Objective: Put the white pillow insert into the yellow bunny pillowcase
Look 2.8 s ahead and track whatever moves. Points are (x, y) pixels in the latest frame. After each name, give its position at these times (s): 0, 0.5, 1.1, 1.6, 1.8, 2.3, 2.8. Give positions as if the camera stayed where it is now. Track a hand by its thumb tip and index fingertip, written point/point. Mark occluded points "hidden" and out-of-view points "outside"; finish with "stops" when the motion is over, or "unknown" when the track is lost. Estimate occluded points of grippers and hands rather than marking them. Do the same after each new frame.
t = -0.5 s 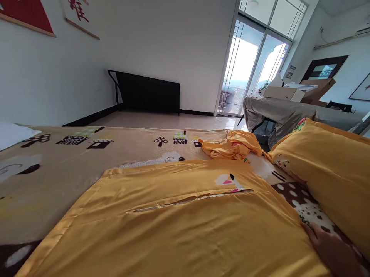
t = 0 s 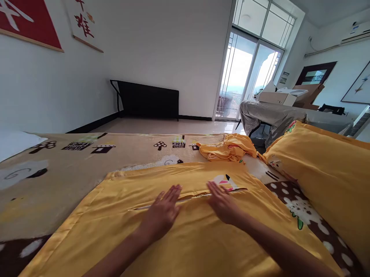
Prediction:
left hand: (173, 209)/(176, 193) (125, 224)/(130, 205) (182, 175)/(181, 169) (114, 185)/(121, 179) (111, 186)/(120, 184) (133, 183)/(139, 175) (140, 188)/(143, 180)
right hand: (213, 201)/(209, 189) (244, 201)/(240, 188) (185, 176)/(182, 172) (226, 170)/(225, 164) (234, 170)/(234, 164) (190, 179)/(188, 172) (226, 174)/(227, 170)

